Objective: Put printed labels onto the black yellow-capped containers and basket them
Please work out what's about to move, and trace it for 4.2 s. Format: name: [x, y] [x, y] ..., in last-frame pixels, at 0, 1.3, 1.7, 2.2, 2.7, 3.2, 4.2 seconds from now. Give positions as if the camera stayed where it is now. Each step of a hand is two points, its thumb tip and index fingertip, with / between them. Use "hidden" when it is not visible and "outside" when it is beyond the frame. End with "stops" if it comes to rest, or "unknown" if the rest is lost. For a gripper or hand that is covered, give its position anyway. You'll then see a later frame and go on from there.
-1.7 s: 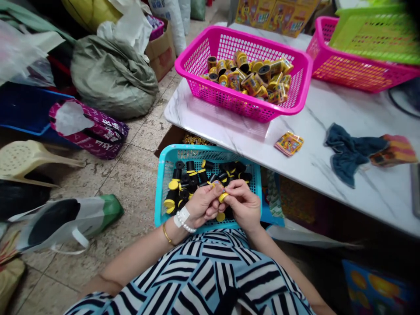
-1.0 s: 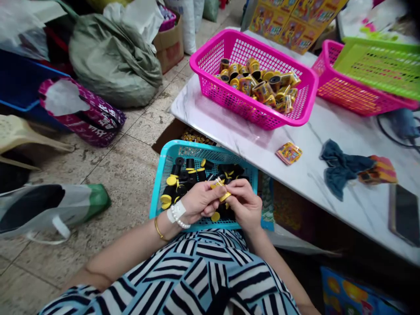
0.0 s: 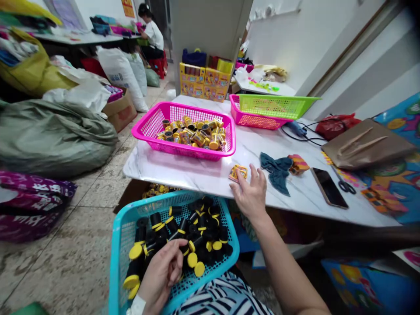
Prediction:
yellow printed label sleeve: hidden hidden hidden [232, 185] [232, 185] [232, 185] [195, 252]
turquoise plastic basket: [172, 249] [172, 249] [172, 249] [175, 250] [177, 246] [177, 243] [180, 240]
left hand: [182, 240]/[187, 244] [181, 240]/[186, 244] [174, 280]/[177, 266] outside [153, 288]/[159, 272] [153, 278]/[158, 270] [190, 256]/[190, 250]
right hand: [232, 182]/[238, 170] [230, 189]/[233, 174] [232, 195]/[236, 179] [228, 249]/[230, 227] [273, 191]/[281, 179] [244, 201]/[241, 190] [192, 260]/[192, 254]

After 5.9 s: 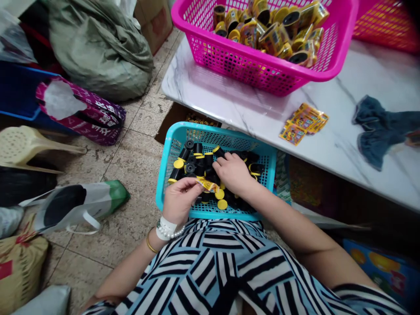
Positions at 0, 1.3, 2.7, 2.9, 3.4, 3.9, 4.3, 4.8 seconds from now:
black container with yellow cap: hidden [227, 173] [227, 180] [231, 180] [231, 180] [226, 176] [226, 185] [223, 189]
yellow printed label sleeve: [208, 185] [214, 173] [224, 180] [228, 181] [228, 179] [223, 176] [223, 186] [222, 191]
left hand: [205, 183]/[203, 182] [209, 171]/[207, 173] [231, 185]/[234, 175] [233, 189]/[240, 175] [229, 172]/[228, 178] [228, 179]/[228, 171] [229, 190]/[239, 181] [228, 182]/[218, 198]
right hand: [218, 169]/[218, 170] [229, 179]/[232, 167] [231, 186]/[234, 176] [235, 181]/[235, 176] [236, 186]/[236, 179] [230, 185]/[233, 175] [232, 187]/[233, 177] [228, 198]/[226, 186]

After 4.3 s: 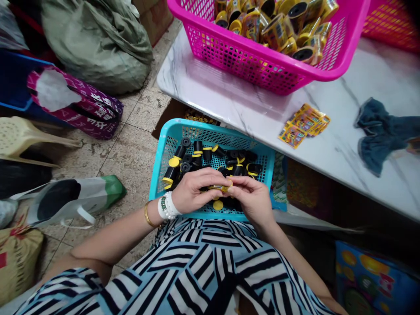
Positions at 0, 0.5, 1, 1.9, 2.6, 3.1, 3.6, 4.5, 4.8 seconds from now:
black container with yellow cap: [220, 187] [217, 191] [219, 185] [224, 186] [225, 190] [221, 188] [226, 185] [223, 179] [224, 185]
yellow printed label sleeve: [218, 187] [216, 191] [218, 184] [221, 185] [223, 190] [219, 187] [224, 184] [221, 178] [222, 185]
left hand: [223, 193]/[233, 184] [222, 184]/[212, 200] [225, 192]/[223, 182] [227, 190]/[224, 184] [226, 177]/[218, 192] [221, 186]/[222, 181] [226, 191]/[233, 171] [225, 179]/[221, 175] [228, 190]/[228, 181]
right hand: [226, 189]/[228, 179] [222, 200]/[220, 188] [225, 192]/[225, 181] [226, 195]/[228, 180] [229, 193]/[226, 182] [224, 195]/[226, 182] [227, 190]/[229, 182] [227, 188]/[231, 173] [226, 194]/[229, 183]

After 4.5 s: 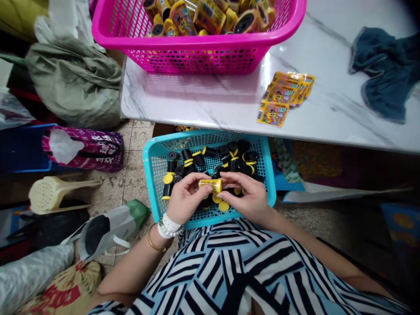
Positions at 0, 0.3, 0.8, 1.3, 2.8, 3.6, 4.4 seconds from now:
black container with yellow cap: [212, 186] [215, 192] [212, 198] [208, 201] [210, 207] [215, 204] [212, 230]
yellow printed label sleeve: [210, 186] [213, 192] [210, 198] [206, 201] [207, 206] [213, 202] [210, 228]
left hand: [213, 186]/[211, 181] [218, 197]/[217, 187] [218, 207]/[217, 192] [214, 201]/[216, 196] [215, 216]/[213, 200] [213, 204]/[207, 184] [204, 214]/[204, 218]
right hand: [220, 193]/[218, 177] [220, 201]/[220, 187] [220, 204]/[217, 193] [218, 208]/[212, 199] [220, 213]/[216, 199] [219, 213]/[217, 203] [217, 240]/[216, 220]

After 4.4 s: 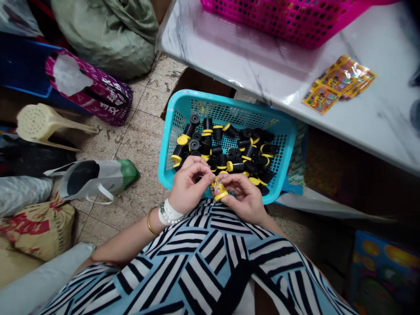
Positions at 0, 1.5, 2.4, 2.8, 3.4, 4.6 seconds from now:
black container with yellow cap: [219, 190] [224, 177] [227, 168] [223, 168] [226, 180] [222, 186]
yellow printed label sleeve: [217, 188] [224, 176] [225, 167] [221, 167] [223, 180] [221, 183]
left hand: [215, 173]/[214, 178] [229, 168]/[228, 170] [233, 168]/[234, 163] [225, 164]/[228, 158] [229, 186]/[228, 177] [223, 178]/[225, 184]
right hand: [221, 200]/[224, 183] [221, 189]/[236, 161] [231, 178]/[235, 166] [226, 178]/[230, 168] [232, 192]/[233, 182] [226, 191]/[228, 188]

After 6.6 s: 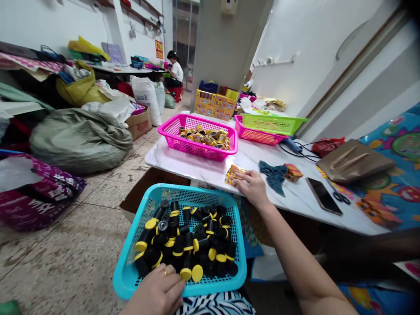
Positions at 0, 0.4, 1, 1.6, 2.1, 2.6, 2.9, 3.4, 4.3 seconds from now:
yellow printed label sleeve: [232, 179] [231, 183] [191, 256] [197, 248] [184, 247] [184, 254] [178, 246] [189, 240] [187, 245]
left hand: [184, 290]/[188, 293] [199, 276]/[204, 282] [193, 253]/[193, 254] [183, 254]/[188, 255] [185, 252]/[186, 251] [181, 255]/[181, 260] [178, 247]/[176, 252] [191, 238]/[189, 242] [186, 238]/[186, 245]
right hand: [237, 178]/[236, 176] [232, 190]/[231, 188] [195, 260]/[194, 242] [202, 242]/[203, 257] [192, 254]/[187, 255] [185, 278]/[184, 269] [195, 270]/[193, 266] [209, 243]/[205, 233] [204, 251]/[197, 241]

